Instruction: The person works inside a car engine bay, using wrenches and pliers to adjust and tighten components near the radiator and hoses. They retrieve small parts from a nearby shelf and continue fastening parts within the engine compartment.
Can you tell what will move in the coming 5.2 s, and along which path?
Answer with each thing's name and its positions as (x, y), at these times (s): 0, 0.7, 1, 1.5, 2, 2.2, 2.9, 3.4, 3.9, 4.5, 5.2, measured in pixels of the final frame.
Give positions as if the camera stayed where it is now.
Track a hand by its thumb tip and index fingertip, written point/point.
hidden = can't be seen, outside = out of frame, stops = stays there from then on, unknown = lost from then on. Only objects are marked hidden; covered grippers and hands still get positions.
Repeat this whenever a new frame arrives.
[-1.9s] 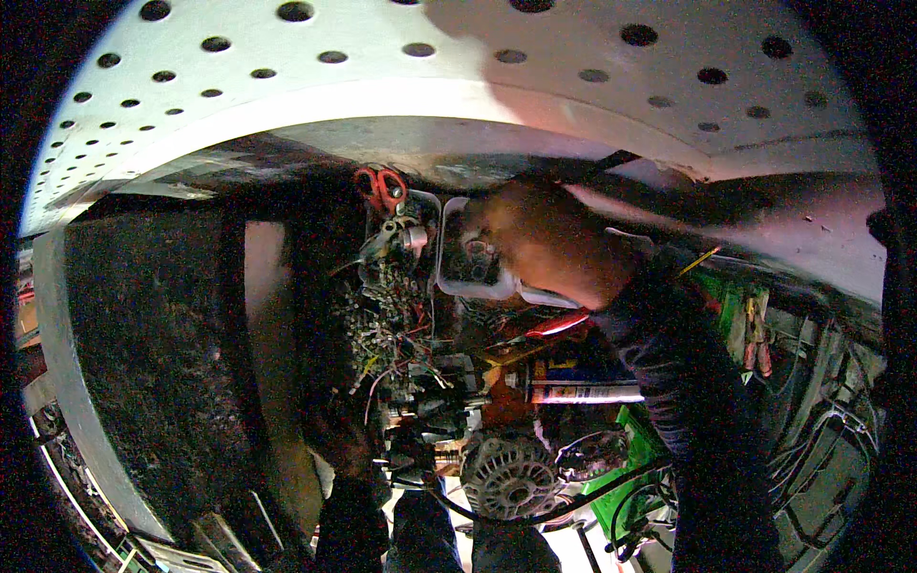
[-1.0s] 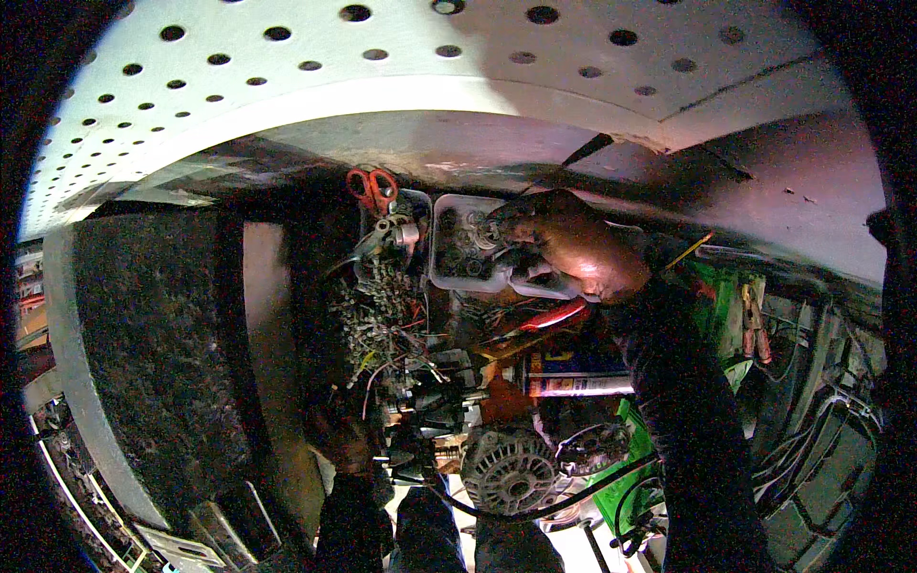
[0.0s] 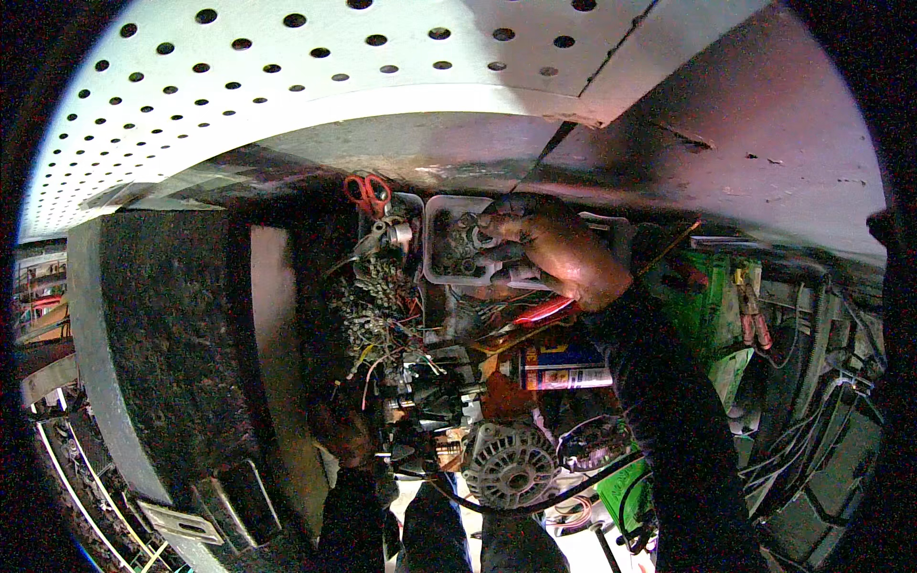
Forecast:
brass-colored bolt: hidden hidden hidden (367, 547) outside outside outside outside outside outside outside
large grey metal spacer nut: (486, 223) (516, 272) (528, 293) outside outside outside outside outside outside hidden hidden
left hand: (353, 402)/(334, 386) (362, 390)/(338, 379) (353, 375)/(329, 358) (349, 543)/(377, 545) unknown
right hand: (489, 225)/(478, 226) (563, 243)/(568, 223) (542, 328)/(537, 281) outside outside outside outside outside outside outside outside

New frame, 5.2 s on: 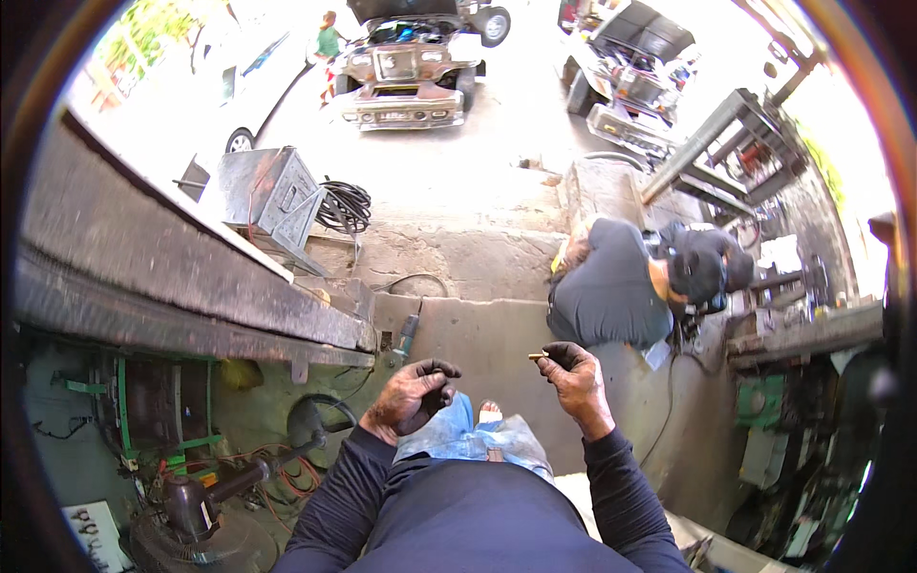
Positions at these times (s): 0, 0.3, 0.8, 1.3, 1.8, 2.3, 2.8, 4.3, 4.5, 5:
brass-colored bolt: (537, 355) (518, 201) (460, 114) (414, 84) (371, 89) hidden hidden hidden hidden (374, 52)
large grey metal spacer nut: hidden hidden (409, 116) (369, 110) (344, 104) hidden hidden hidden hidden hidden
small brass-colored nut: hidden hidden (411, 139) (370, 124) (347, 116) hidden hidden hidden hidden (347, 53)
left hand: (440, 371)/(450, 370) (443, 222)/(451, 221) (403, 117)/(408, 114) (368, 109)/(366, 108) (343, 104)/(343, 104) (314, 106)/(313, 106) (299, 95)/(300, 95) (353, 49)/(354, 49) (351, 50)/(352, 50) (371, 47)/(373, 47)
right hand: (539, 359)/(541, 352) (522, 202)/(522, 203) (462, 114)/(462, 114) (416, 85)/(415, 83) (371, 89)/(373, 90) (330, 86)/(333, 86) (320, 90)/(323, 90) (351, 49)/(353, 49) (351, 50)/(353, 50) (373, 51)/(373, 53)

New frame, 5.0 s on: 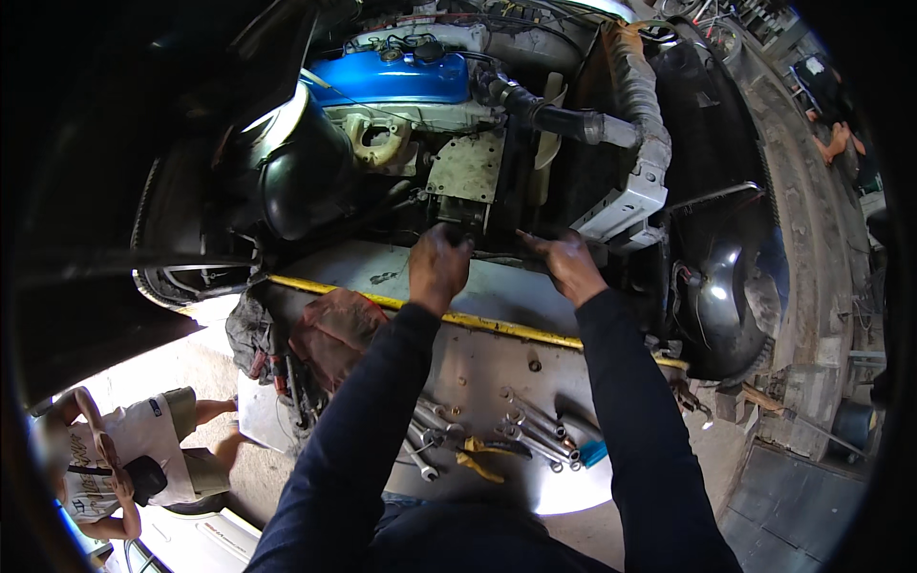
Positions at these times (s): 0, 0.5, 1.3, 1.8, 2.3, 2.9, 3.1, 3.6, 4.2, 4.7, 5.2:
left hand: (471, 241)/(457, 240) (475, 217)/(462, 216) (476, 227)/(469, 218) (478, 226)/(467, 217) (475, 229)/(466, 219) (473, 228)/(468, 217) (476, 226)/(471, 214) (474, 228)/(466, 217) (477, 227)/(472, 217) (479, 219)/(478, 212) (481, 215)/(479, 211)
right hand: (526, 238)/(523, 237) (490, 218)/(487, 220) (496, 220)/(493, 219) (498, 221)/(494, 221) (493, 223)/(491, 221) (491, 224)/(488, 221) (494, 223)/(491, 221) (496, 224)/(493, 222) (495, 223)/(493, 221) (495, 219)/(494, 214) (497, 215)/(498, 212)

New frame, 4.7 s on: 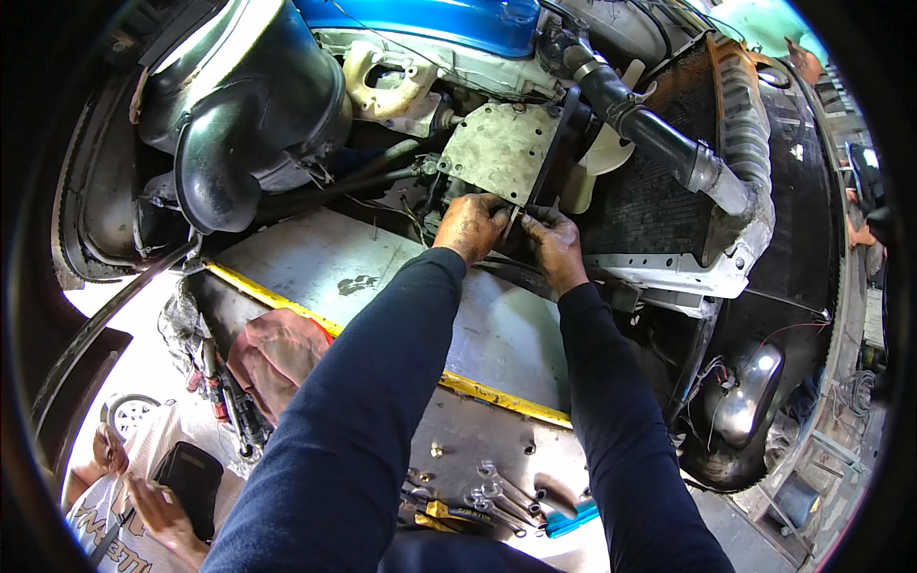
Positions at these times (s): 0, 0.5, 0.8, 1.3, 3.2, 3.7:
left hand: (505, 216)/(504, 203) (508, 210)/(506, 202) (507, 207)/(504, 203) (506, 204)/(500, 198) (462, 178)/(462, 173) (470, 180)/(469, 172)
right hand: (523, 217)/(522, 209) (526, 211)/(527, 207) (526, 211)/(529, 208) (530, 206)/(532, 203) (503, 179)/(509, 176) (509, 183)/(512, 179)

